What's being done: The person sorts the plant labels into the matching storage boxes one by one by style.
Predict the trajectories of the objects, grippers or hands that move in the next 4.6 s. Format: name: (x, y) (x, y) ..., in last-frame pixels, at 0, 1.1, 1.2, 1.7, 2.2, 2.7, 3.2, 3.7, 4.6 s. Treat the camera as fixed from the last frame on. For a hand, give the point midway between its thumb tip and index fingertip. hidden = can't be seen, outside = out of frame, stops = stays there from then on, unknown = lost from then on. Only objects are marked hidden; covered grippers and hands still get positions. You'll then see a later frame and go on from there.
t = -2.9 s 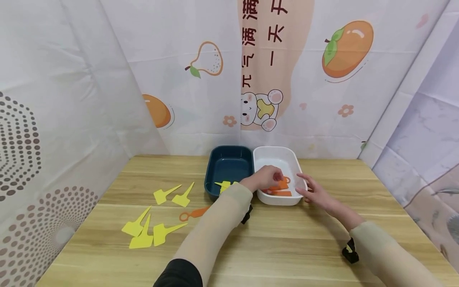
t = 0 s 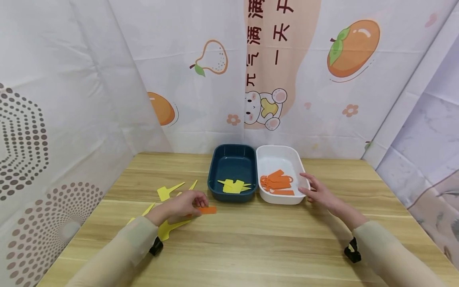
orange plant label with ring: (204, 210) (206, 207) (208, 206) (224, 194) (240, 181) (261, 168) (280, 172) (283, 182) (279, 184)
left hand: (202, 213) (203, 208) (205, 207) (220, 195) (236, 181) (258, 168) (276, 172) (281, 183) (282, 182)

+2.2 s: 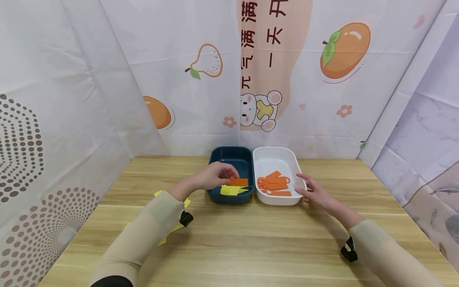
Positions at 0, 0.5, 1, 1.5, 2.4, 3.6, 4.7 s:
orange plant label with ring: (236, 183) (257, 169) (275, 173) (279, 183) (276, 185) stops
left hand: (233, 183) (254, 169) (273, 173) (278, 183) (278, 183) (194, 189) (181, 200)

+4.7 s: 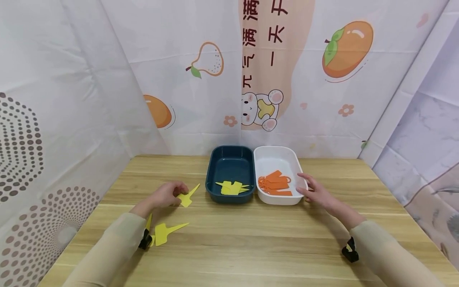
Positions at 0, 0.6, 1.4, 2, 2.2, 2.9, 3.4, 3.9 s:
yellow T-shaped plant label: (186, 198) (187, 197) (185, 192) (186, 170) (194, 168) (224, 166) (232, 176) (233, 179)
left hand: (181, 200) (183, 202) (179, 195) (180, 172) (188, 168) (220, 165) (228, 174) (228, 176)

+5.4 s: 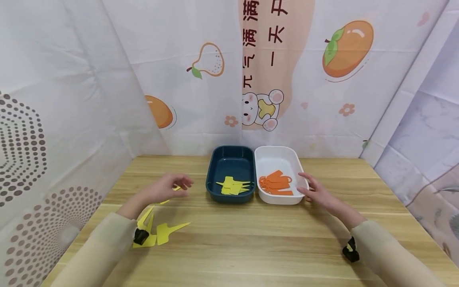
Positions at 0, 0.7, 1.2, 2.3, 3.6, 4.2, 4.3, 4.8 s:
yellow T-shaped plant label: (166, 231) (166, 231) (164, 231) (170, 228) (196, 193) (216, 177) (218, 175) (227, 171)
left hand: (188, 191) (164, 228) (163, 233) (166, 231) (189, 191) (209, 175) (211, 172) (222, 168)

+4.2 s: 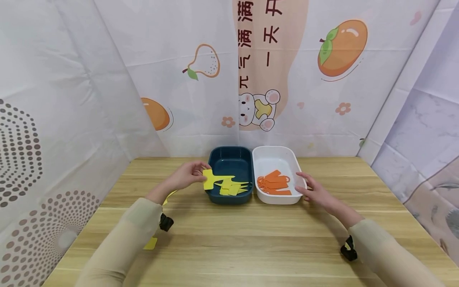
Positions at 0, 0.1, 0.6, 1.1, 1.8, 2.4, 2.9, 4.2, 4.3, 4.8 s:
yellow T-shaped plant label: (213, 179) (215, 176) (225, 172) (231, 181) stops
left hand: (207, 176) (209, 173) (219, 169) (227, 176) (227, 174) (194, 175) (165, 186) (159, 200) stops

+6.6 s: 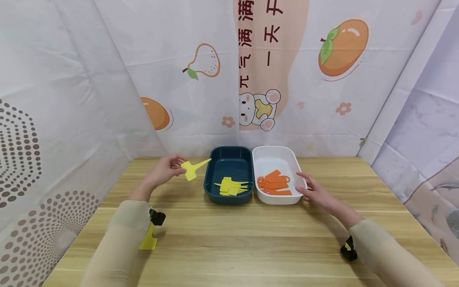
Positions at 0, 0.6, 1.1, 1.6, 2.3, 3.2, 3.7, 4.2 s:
yellow T-shaped plant label: (192, 168) (219, 162) (227, 169) (232, 176) (231, 181) stops
left hand: (184, 167) (211, 159) (221, 166) (226, 172) (216, 165) (158, 199) (132, 225) (134, 229)

